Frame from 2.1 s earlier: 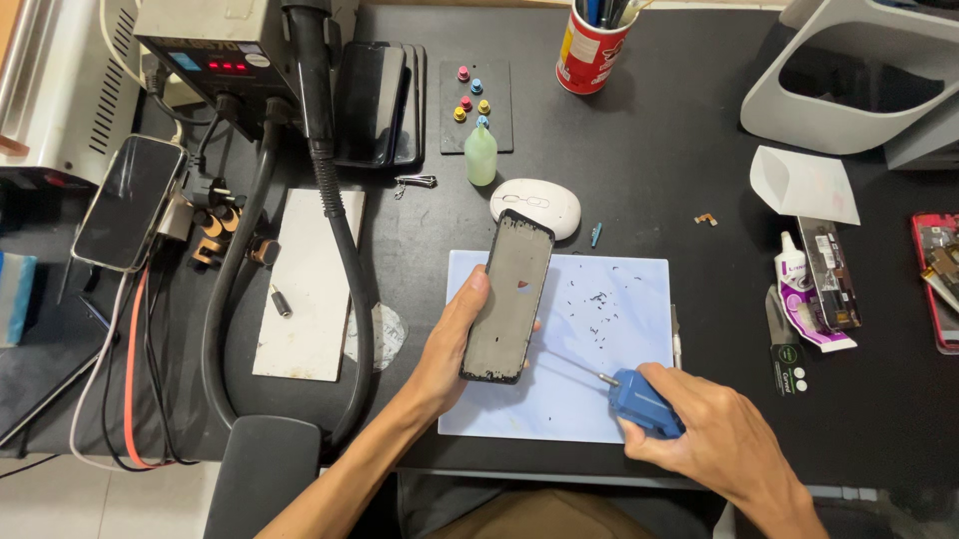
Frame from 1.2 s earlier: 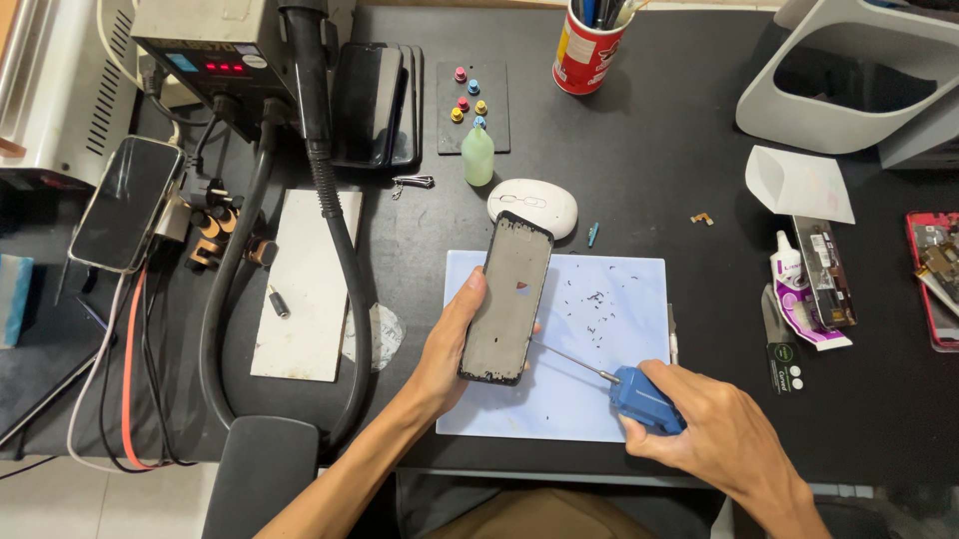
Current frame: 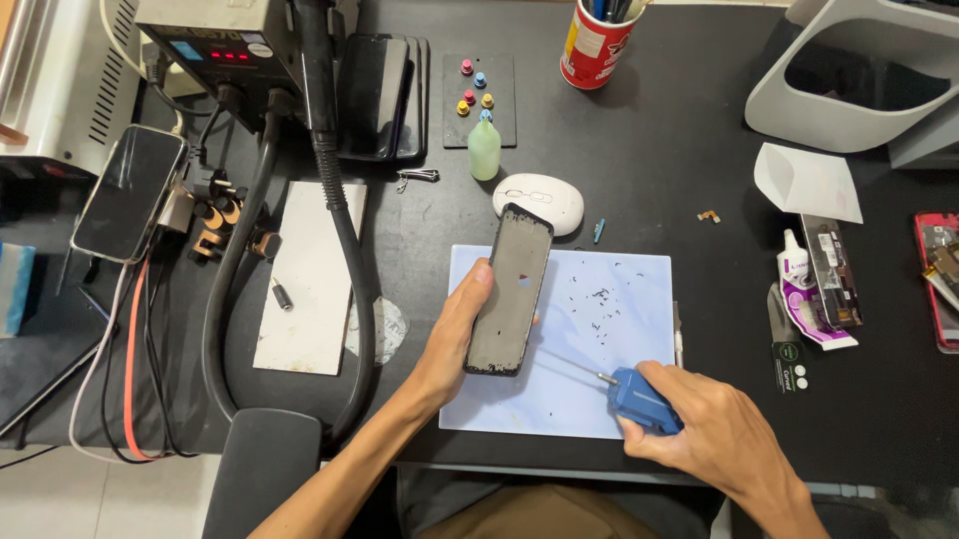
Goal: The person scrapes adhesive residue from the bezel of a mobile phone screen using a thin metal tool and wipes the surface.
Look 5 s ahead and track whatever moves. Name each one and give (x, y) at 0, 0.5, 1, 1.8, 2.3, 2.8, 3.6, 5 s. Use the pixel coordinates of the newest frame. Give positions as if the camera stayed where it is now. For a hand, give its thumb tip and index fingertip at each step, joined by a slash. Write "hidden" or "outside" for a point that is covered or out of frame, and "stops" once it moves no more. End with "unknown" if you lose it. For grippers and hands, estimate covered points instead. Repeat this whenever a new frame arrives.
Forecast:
gray phone frame with black bezel: (508, 290) (508, 289) (505, 284) (507, 288) (505, 282) (504, 281) (495, 275) (503, 281)
blue glue remover tool with metal rod: (643, 401) (645, 401) (648, 397) (642, 402) (648, 397) (644, 398) (644, 399) (654, 383)
left hand: (480, 268)/(524, 281) (478, 266)/(524, 279) (474, 262)/(523, 270) (478, 266)/(524, 277) (475, 262)/(524, 269) (470, 262)/(521, 263) (456, 254)/(515, 258) (465, 268)/(524, 269)
right hand: (624, 426)/(636, 367) (627, 427)/(636, 367) (627, 419)/(643, 366) (629, 429)/(635, 366) (626, 414)/(642, 364) (627, 422)/(639, 364) (627, 421)/(640, 366) (625, 398)/(644, 363)

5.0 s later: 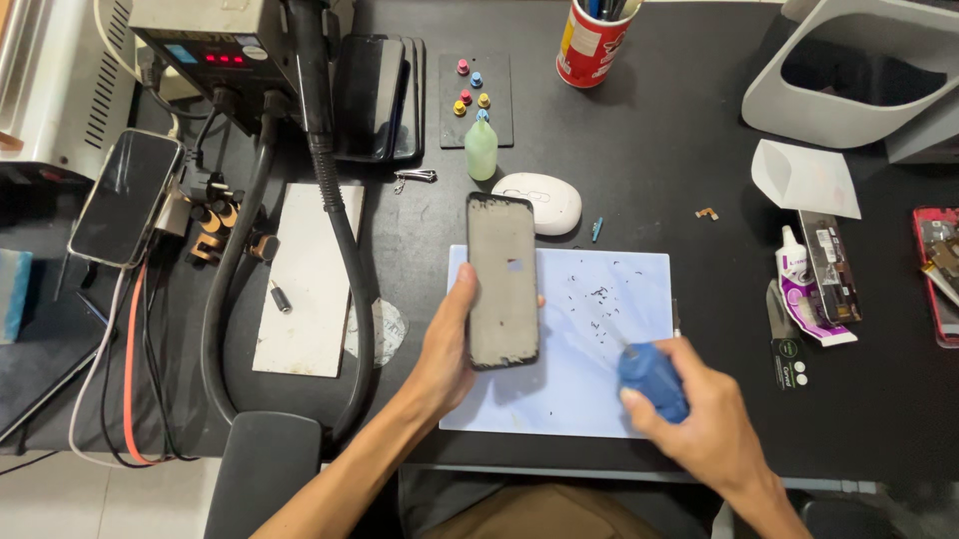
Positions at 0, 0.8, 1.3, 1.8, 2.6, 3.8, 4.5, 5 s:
gray phone frame with black bezel: (502, 281) (552, 324) (562, 365) (628, 459) (582, 424) (625, 467) (507, 289) (501, 276)
blue glue remover tool with metal rod: (653, 382) (635, 350) (645, 356) (647, 356) (665, 344) (665, 350) (684, 355) (642, 411)
left hand: (464, 269)/(523, 269) (557, 365)/(551, 289) (592, 439)/(534, 303) (602, 474)/(649, 422) (615, 471)/(596, 361) (609, 476)/(660, 474) (470, 277)/(529, 279) (451, 257)/(525, 260)
right hand: (625, 397)/(644, 362) (588, 355)/(602, 327) (611, 346)/(614, 321) (612, 345)/(622, 318) (616, 349)/(640, 322) (630, 336)/(646, 311) (647, 339)/(662, 320) (619, 432)/(624, 366)

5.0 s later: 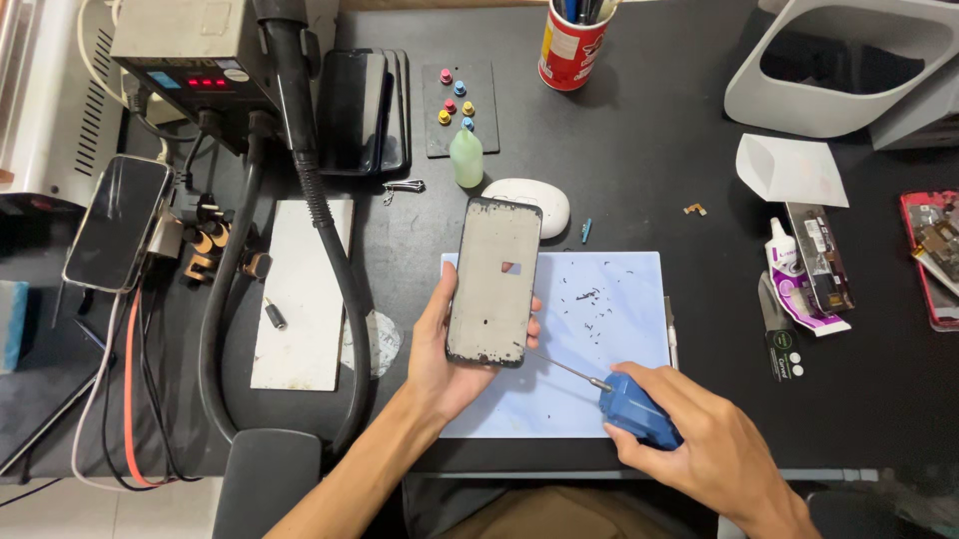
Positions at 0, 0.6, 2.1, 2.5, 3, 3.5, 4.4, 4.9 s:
gray phone frame with black bezel: (493, 281) (493, 276) (483, 273) (484, 276) (477, 276) (474, 273) (489, 275) (480, 272)
blue glue remover tool with metal rod: (638, 410) (632, 416) (622, 411) (627, 418) (599, 436) (599, 437) (612, 428) (611, 429)
left hand: (442, 265)/(516, 264) (444, 265)/(515, 271) (430, 263)/(503, 263) (430, 262)/(507, 263) (428, 269)/(497, 267) (424, 267)/(496, 265) (501, 320)/(499, 246) (501, 319)/(490, 247)
right hand: (616, 432)/(619, 366) (609, 434)/(612, 372) (604, 425)/(612, 373) (607, 429)/(615, 376) (576, 455)/(585, 390) (576, 456)/(586, 392) (590, 444)/(597, 379) (583, 440)/(601, 380)

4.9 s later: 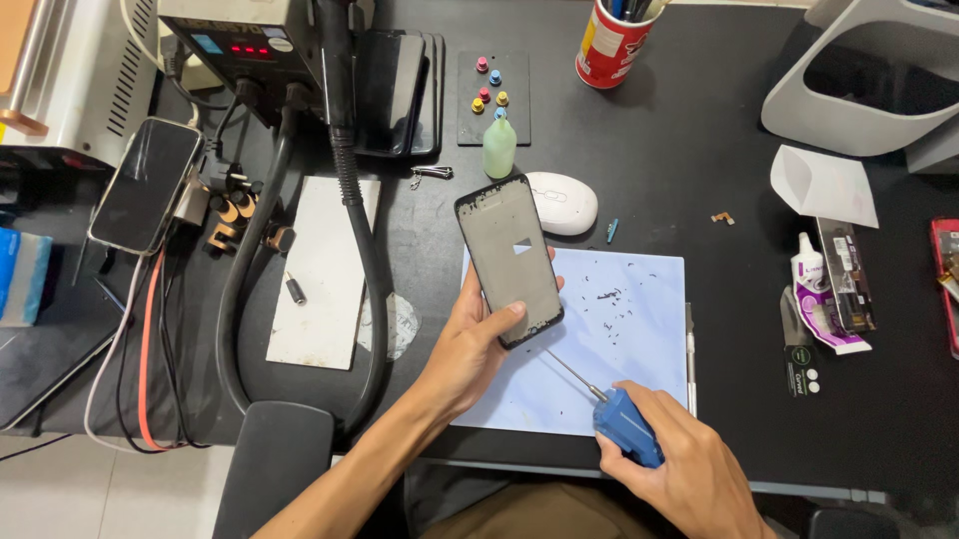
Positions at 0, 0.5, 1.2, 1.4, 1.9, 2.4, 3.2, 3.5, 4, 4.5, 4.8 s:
gray phone frame with black bezel: (509, 262) (507, 263) (502, 260) (505, 259) (539, 282) (569, 328) (564, 333) (564, 333) (559, 315) (552, 307) (539, 304)
blue glue remover tool with metal rod: (628, 428) (618, 430) (600, 441) (591, 448) (625, 443) (677, 422) (664, 424) (666, 423) (759, 360) (779, 339) (774, 340)
left hand: (529, 310)/(520, 237) (524, 307)/(510, 237) (522, 298)/(504, 229) (526, 298)/(503, 228) (482, 265)/(555, 250) (470, 272)/(589, 279) (465, 269)/(590, 282) (474, 268)/(590, 282) (508, 282)/(585, 283) (532, 296)/(562, 275) (531, 304)/(536, 273)
right hand: (599, 437)/(620, 379) (589, 443)/(607, 384) (576, 458)/(587, 401) (566, 463)/(574, 411) (605, 465)/(602, 407) (673, 408)/(651, 365) (655, 413)/(638, 367) (656, 414)/(641, 368) (715, 359)/(764, 315) (739, 335)/(795, 295) (735, 333)/(790, 296)

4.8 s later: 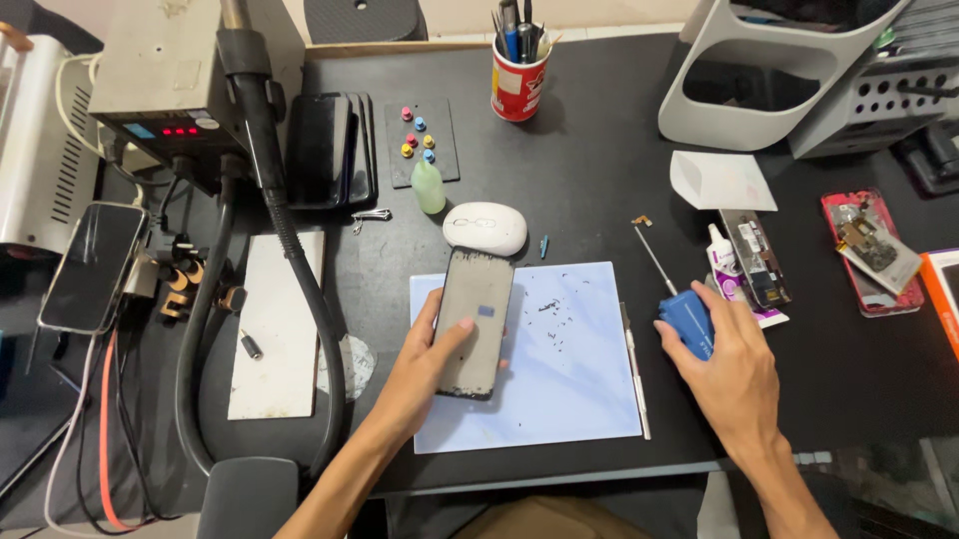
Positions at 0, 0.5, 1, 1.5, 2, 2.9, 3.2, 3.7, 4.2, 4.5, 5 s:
gray phone frame with black bezel: (472, 323) (454, 333) (438, 325) stops
blue glue remover tool with metal rod: (689, 325) (653, 356) (663, 374) (671, 379) (673, 368) (686, 308) (685, 311) (693, 341) stops
black adhesive scraps: (548, 311) (548, 311) (548, 311) (548, 311) (548, 311) (548, 311) (548, 311) (547, 319) (544, 326) stops
left hand: (468, 325)/(474, 296) (453, 321)/(419, 313) (546, 351)/(538, 340) (557, 370)/(541, 357) (564, 383)/(546, 366) (558, 328)/(544, 318) (543, 323)/(555, 303) (485, 326)/(474, 319) (489, 329)/(480, 322) (488, 330)/(481, 325) (489, 334)/(482, 330)
right hand: (660, 324)/(700, 283) (626, 376)/(643, 317) (644, 404)/(617, 347) (661, 416)/(634, 358) (647, 399)/(651, 349) (645, 312)/(691, 296) (647, 309)/(687, 268) (519, 380)/(526, 307) (530, 374)/(527, 311) (582, 325)/(574, 280) (569, 276)/(521, 264)

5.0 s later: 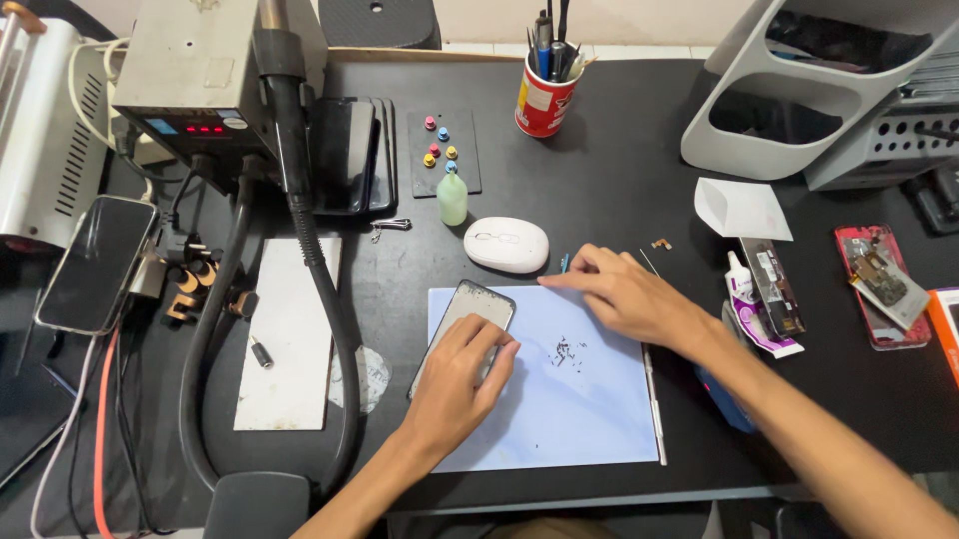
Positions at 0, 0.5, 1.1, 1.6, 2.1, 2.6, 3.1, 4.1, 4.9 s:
white paper pouch: (740, 208) (740, 208) (740, 208) (740, 208) (740, 208) (740, 208) (740, 208) (793, 217) (875, 241)
black adhesive scraps: (563, 352) (563, 352) (563, 352) (558, 357) (548, 356) (563, 367) (574, 380) (690, 325) (904, 229)
left hand: (512, 353)/(505, 348) (511, 355)/(504, 350) (515, 356)/(506, 352) (514, 355)/(507, 351) (515, 354)/(508, 350) (514, 354)/(507, 350) (535, 330)/(524, 329) (775, 207)/(756, 219) (869, 231)/(840, 239)
right hand: (589, 298)/(542, 282) (613, 288)/(569, 274) (594, 342)/(597, 333) (544, 402)/(535, 348) (542, 407)/(556, 347) (598, 395)/(555, 362) (590, 391)/(570, 377) (691, 325)/(719, 320) (920, 233)/(940, 219)

